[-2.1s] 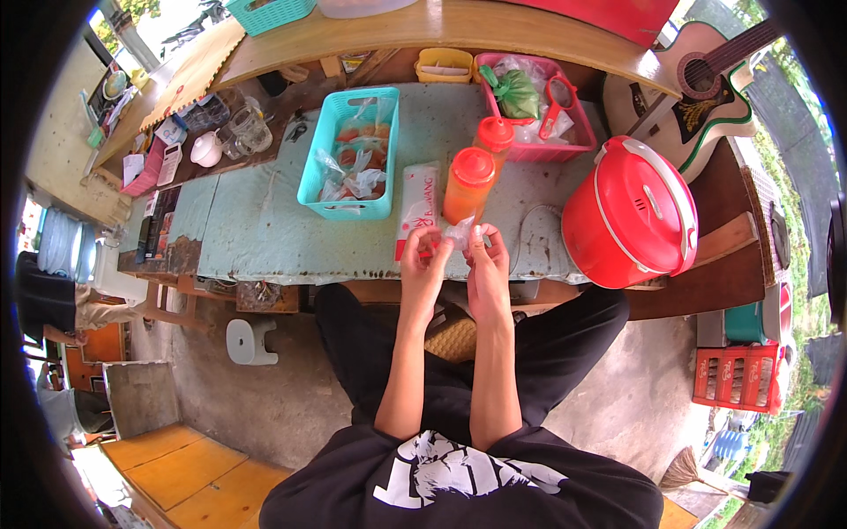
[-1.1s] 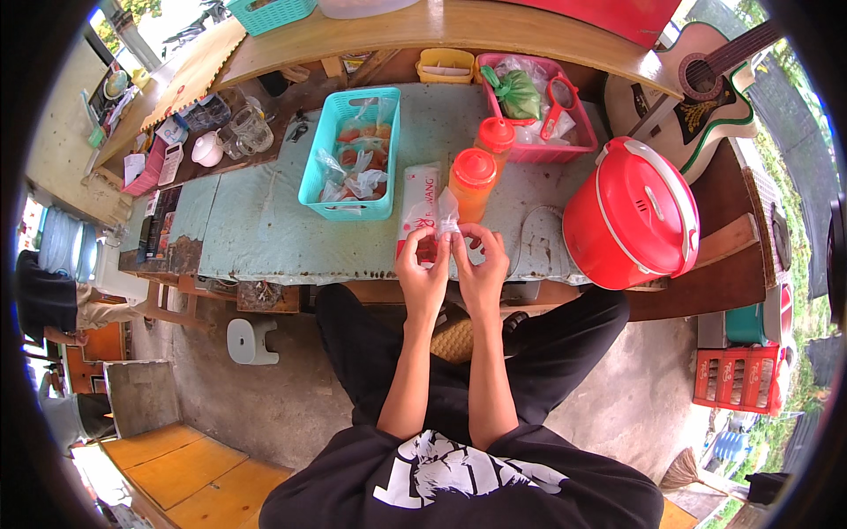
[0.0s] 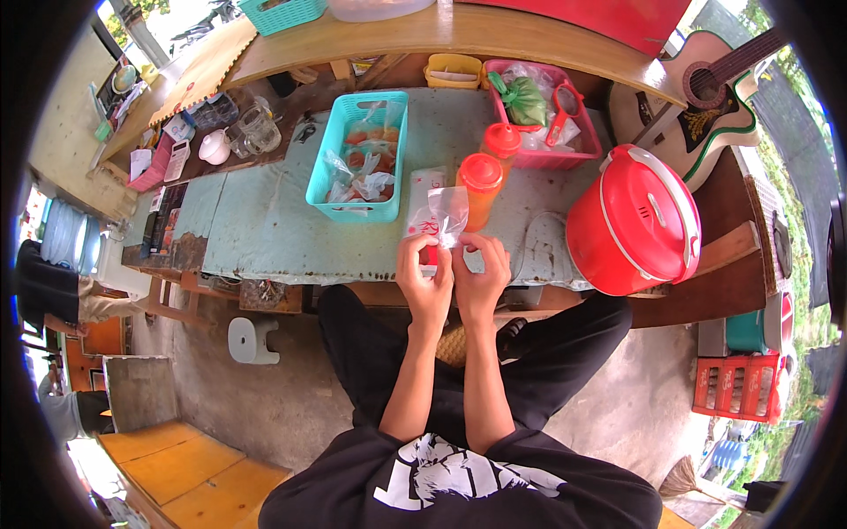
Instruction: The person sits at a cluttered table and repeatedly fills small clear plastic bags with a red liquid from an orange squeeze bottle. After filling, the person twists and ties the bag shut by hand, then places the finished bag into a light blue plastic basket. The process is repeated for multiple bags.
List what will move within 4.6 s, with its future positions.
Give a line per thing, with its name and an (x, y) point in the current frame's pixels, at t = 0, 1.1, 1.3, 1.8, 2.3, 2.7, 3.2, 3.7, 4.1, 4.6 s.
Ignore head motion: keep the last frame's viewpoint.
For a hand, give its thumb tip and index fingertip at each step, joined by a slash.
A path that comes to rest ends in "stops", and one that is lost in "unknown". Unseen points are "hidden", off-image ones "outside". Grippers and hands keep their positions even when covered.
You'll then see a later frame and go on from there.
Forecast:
small clear plastic bag: (449, 216) (451, 250) (447, 249) (447, 241) (468, 248) (457, 247) (463, 241) (461, 233) (465, 240) (456, 236)
left hand: (441, 248)/(433, 242) (433, 246)/(445, 245) (430, 240)/(447, 245) (434, 235)/(442, 237) (454, 243)/(459, 244) (442, 237)/(445, 238) (457, 253)/(450, 239) (451, 247)/(444, 237) (459, 253)/(450, 247) (449, 251)/(443, 244)
right hand: (455, 249)/(464, 240) (462, 244)/(470, 232) (462, 240)/(470, 231) (469, 236)/(481, 237) (482, 233)/(488, 238) (477, 232)/(484, 237) (460, 254)/(477, 229) (473, 249)/(480, 240) (470, 249)/(479, 244) (460, 248)/(467, 239)

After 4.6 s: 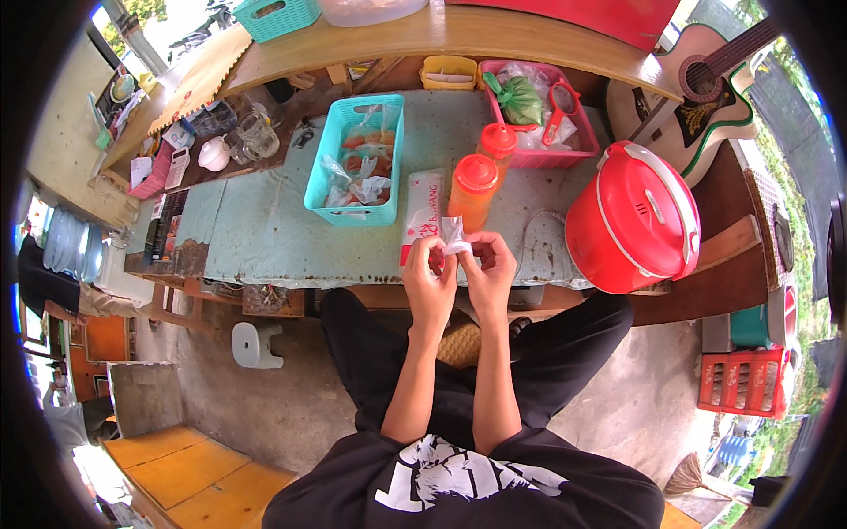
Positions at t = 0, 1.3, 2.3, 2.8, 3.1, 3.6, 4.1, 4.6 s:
right hand: (458, 249)/(466, 239) (454, 252)/(464, 248) (468, 250)/(474, 245) (476, 248)/(483, 245) (461, 252)/(467, 246) stops

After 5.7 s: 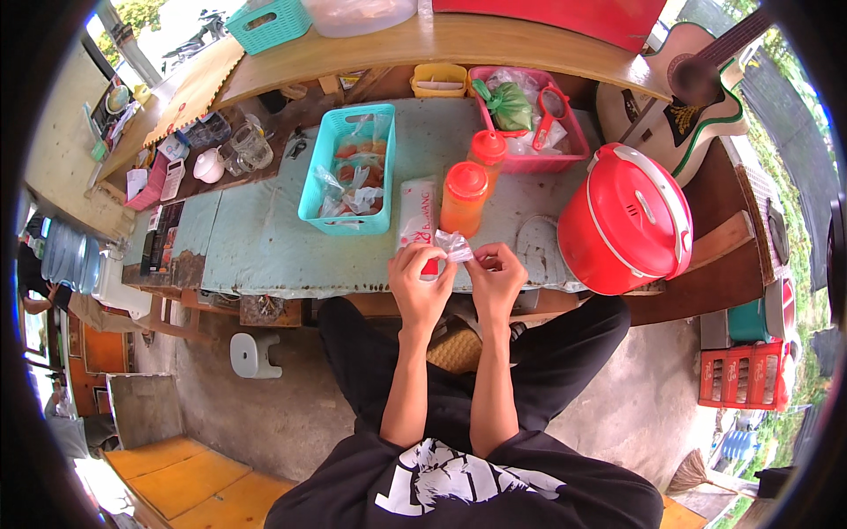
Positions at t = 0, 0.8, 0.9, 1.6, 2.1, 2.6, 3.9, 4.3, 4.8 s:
small clear plastic bag: (453, 247) (455, 281) (450, 276) (447, 260) (413, 249) (414, 251) (453, 271) (441, 266) (445, 263)
orange squeeze bottle: (463, 198) (463, 198) (463, 198) (463, 198) (465, 200) (468, 198) (517, 176) (505, 179) (508, 181)
left hand: (447, 259)/(439, 256) (473, 296)/(467, 264) (469, 291)/(463, 261) (457, 273)/(448, 244) (426, 258)/(407, 234) (429, 260)/(410, 233) (460, 291)/(449, 248) (454, 282)/(440, 247) (458, 276)/(438, 242)
right hand: (466, 257)/(477, 254) (475, 269)/(472, 217) (473, 274)/(473, 228) (460, 258)/(465, 248) (453, 222)/(490, 190) (449, 220)/(476, 184) (535, 196)/(482, 192) (516, 200)/(470, 198) (517, 199)/(471, 196)

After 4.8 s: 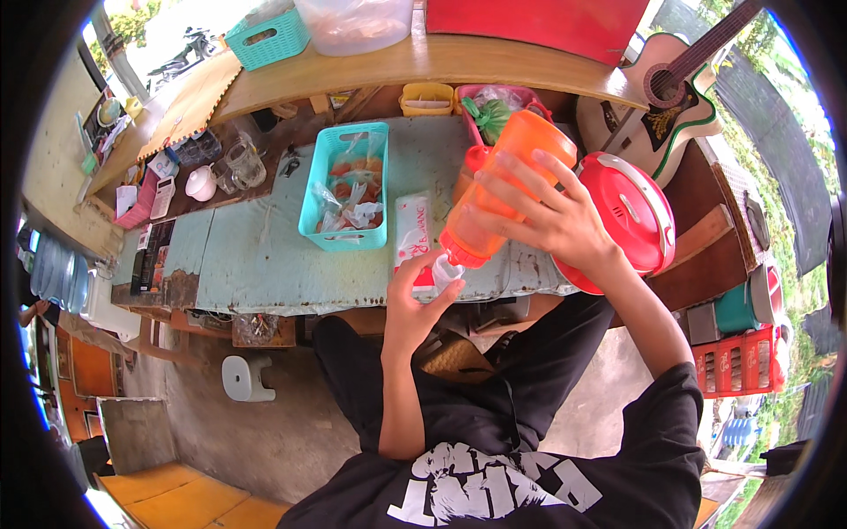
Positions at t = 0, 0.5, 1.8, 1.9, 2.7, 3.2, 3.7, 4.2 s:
small clear plastic bag: (446, 272) (450, 269) (452, 275) (454, 274) (453, 273) (450, 274) (446, 273) (402, 265)
orange squeeze bottle: (507, 190) (512, 199) (521, 205) (522, 205) (524, 208) (518, 207) (515, 210) (471, 221)
left hand: (459, 284)/(438, 253) (463, 283)/(443, 254) (464, 286)/(446, 258) (464, 287)/(446, 258) (463, 286)/(449, 257) (461, 286)/(448, 256) (457, 285)/(444, 255) (393, 265)/(377, 233)
right hand: (513, 207)/(474, 205) (515, 219)/(479, 216) (520, 230)/(490, 222) (522, 229)/(493, 219) (521, 232)/(493, 221) (516, 232)/(488, 223) (520, 229)/(493, 212) (464, 249)/(478, 200)

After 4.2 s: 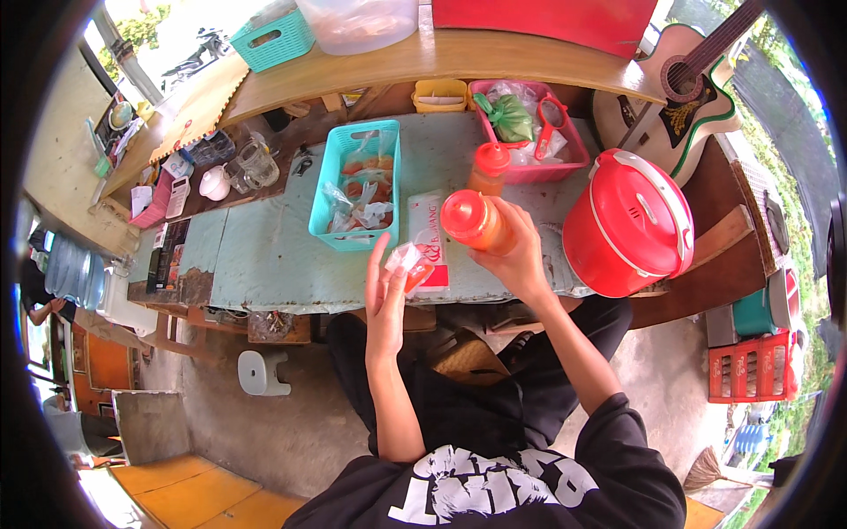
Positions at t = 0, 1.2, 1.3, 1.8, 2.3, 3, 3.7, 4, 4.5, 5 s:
small clear plastic bag: (412, 266) (438, 278) (439, 277) (443, 245) (455, 256) (451, 263) (453, 261) (465, 261) stops
left hand: (402, 266)/(387, 233) (461, 295)/(416, 228) (461, 296)/(417, 229) (447, 270)/(429, 239) (445, 267)/(443, 248) (442, 269)/(442, 251) (447, 271)/(448, 255) (455, 272)/(453, 261) (453, 273)/(448, 261) (451, 274)/(441, 259)
right hand: (476, 250)/(490, 200) (456, 272)/(457, 266) (458, 268)/(458, 265) (468, 235)/(464, 233) (471, 261)/(474, 250) (452, 278)/(452, 259) (458, 268)/(455, 258) (463, 268)/(463, 260) (461, 269)/(459, 260) (461, 276)/(462, 263)

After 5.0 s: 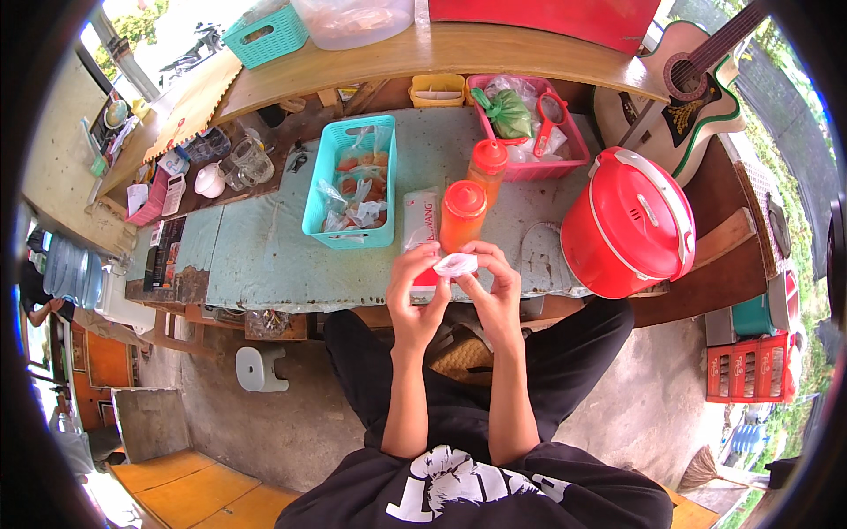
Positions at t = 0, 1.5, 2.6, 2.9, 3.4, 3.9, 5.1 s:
small clear plastic bag: (455, 266) (449, 283) (454, 275) (449, 267) (440, 279) (445, 286) (448, 268)
left hand: (445, 275)/(435, 259) (429, 283)/(425, 279) (434, 282)/(441, 270) (440, 278)/(445, 267) (430, 266)/(423, 264) (430, 268)/(444, 273) (440, 267)/(434, 260)
right hand: (455, 277)/(457, 264) (456, 295)/(456, 283) (454, 284)/(451, 275) (454, 280)/(459, 267) (443, 283)/(450, 279) (452, 285)/(455, 280) (455, 271)/(455, 260)

